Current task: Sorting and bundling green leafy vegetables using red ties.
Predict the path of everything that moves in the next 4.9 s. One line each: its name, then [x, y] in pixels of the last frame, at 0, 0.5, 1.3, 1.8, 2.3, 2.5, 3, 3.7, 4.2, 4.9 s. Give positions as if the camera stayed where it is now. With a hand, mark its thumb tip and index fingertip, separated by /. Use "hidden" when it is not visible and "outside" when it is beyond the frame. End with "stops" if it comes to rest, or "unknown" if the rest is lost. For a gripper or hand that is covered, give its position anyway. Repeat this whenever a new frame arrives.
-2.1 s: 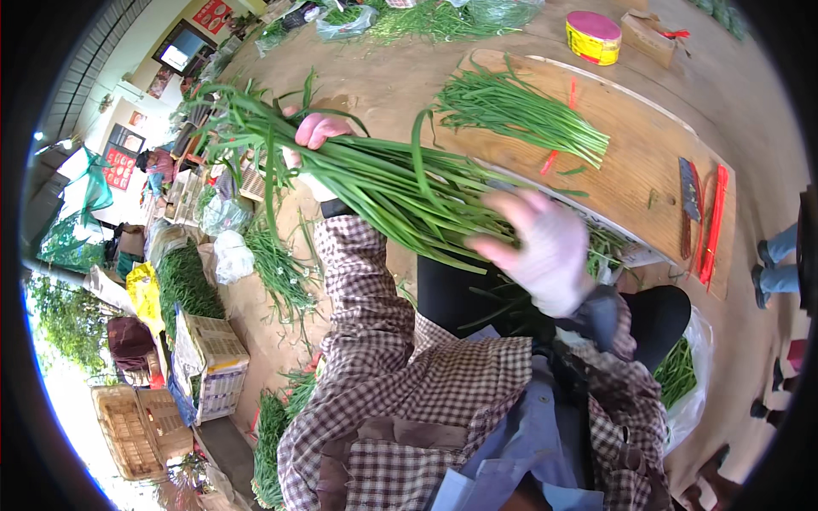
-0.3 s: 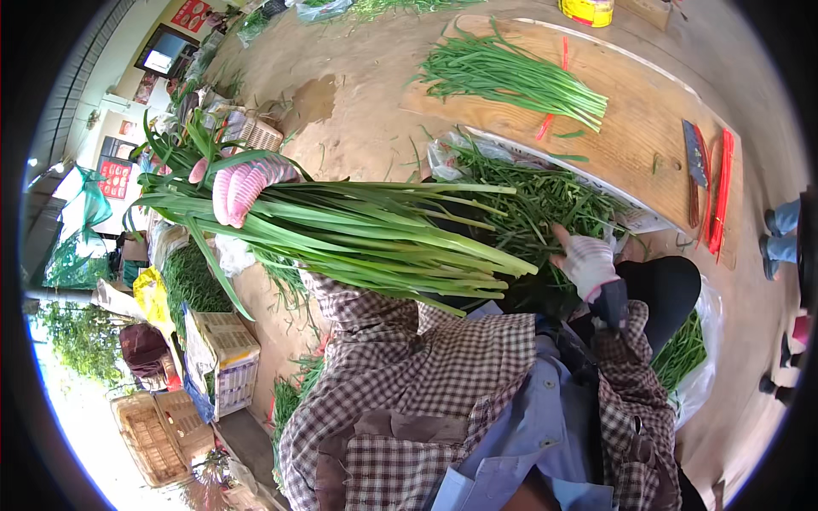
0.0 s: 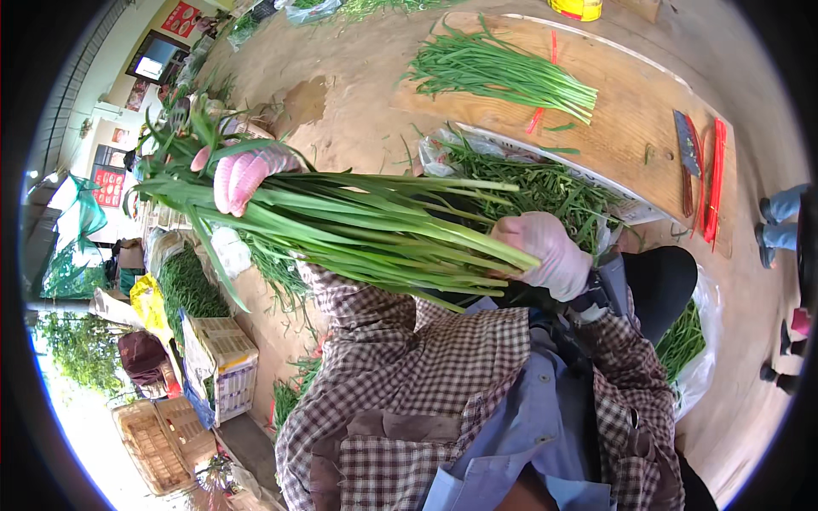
large bunch of green garlic chives: [326, 217] [308, 209] [327, 221] [319, 172] [441, 59] [551, 71] [695, 99] [624, 21] outside [421, 39]
left hand: [226, 165]/[203, 153] [218, 171]/[198, 158] [221, 154]/[205, 133] [237, 141]/[229, 115] [409, 7]/[440, 9] [577, 6]/outside [646, 172]/[650, 112] [676, 75]/[666, 74] [617, 27]/[598, 26] [494, 39]/[489, 41]
right hand: [491, 265]/[502, 247] [548, 241]/[554, 232] [470, 222]/[471, 200] [553, 233]/[563, 227] [469, 169]/[466, 63] [541, 122]/[525, 90] [688, 102]/[666, 88] [656, 173]/[668, 149] [589, 212]/[594, 200] [551, 146]/[575, 80]

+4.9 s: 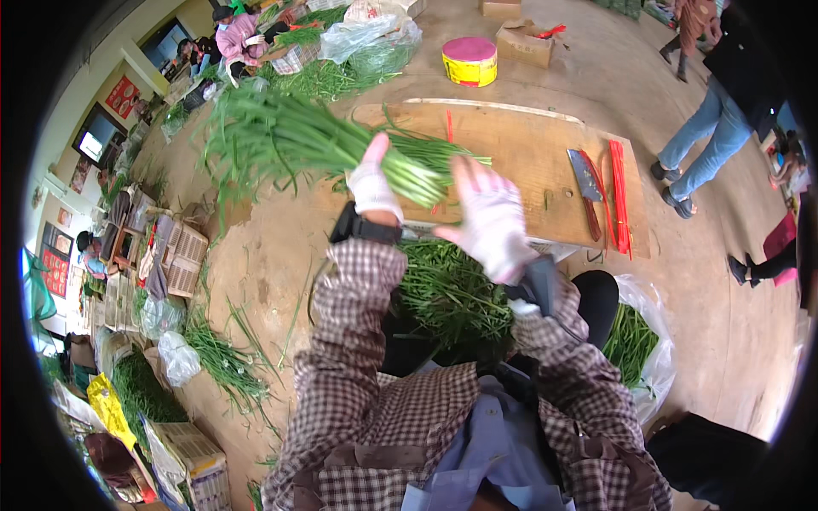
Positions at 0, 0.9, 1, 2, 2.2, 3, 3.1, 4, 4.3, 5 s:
large bunch of green garlic chives: [326, 143] [398, 162] [397, 163] [414, 159] [410, 159] [422, 165] stops
left hand: [385, 135]/[382, 136] [325, 151]/[333, 151] [320, 163]/[327, 162] [458, 195]/[467, 161] [459, 196]/[468, 159] [408, 195]/[419, 146] [405, 194]/[416, 144] [443, 188]/[450, 154] [475, 192]/[492, 164] [568, 254]/[581, 240]
right hand: [446, 221]/[455, 158] [484, 175]/[466, 156] [486, 177]/[467, 157] [510, 164]/[507, 157] [516, 157]/[510, 151] [639, 282]/[645, 269] [650, 331]/[657, 324] [582, 314]/[602, 311] [578, 319]/[597, 319] [600, 342]/[610, 337]

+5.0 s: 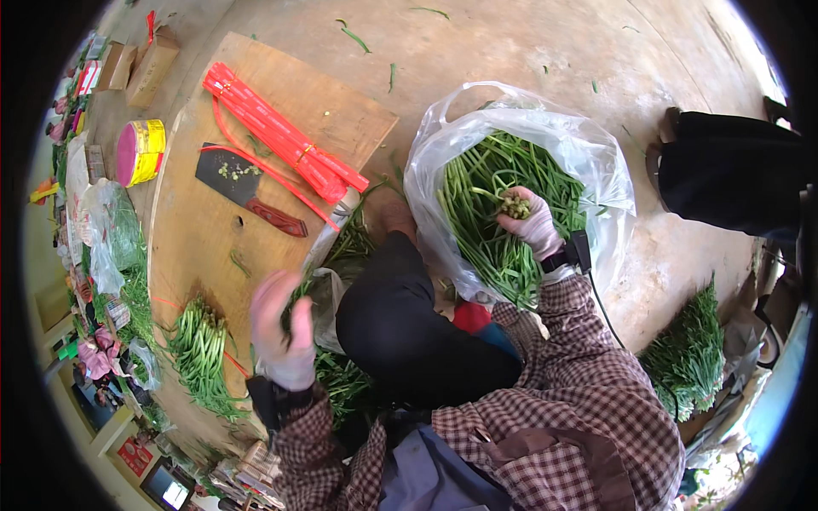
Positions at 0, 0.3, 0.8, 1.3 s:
small handful of green garlic chives: [514, 236] [518, 243] [513, 253] [484, 206]
left hand: [310, 300]/[294, 275] [438, 237]/[438, 201] [499, 213]/[501, 207] [464, 189]/[432, 168]
right hand: [497, 213]/[501, 191] [504, 227]/[506, 205] [493, 233]/[498, 195] [468, 166]/[483, 143]

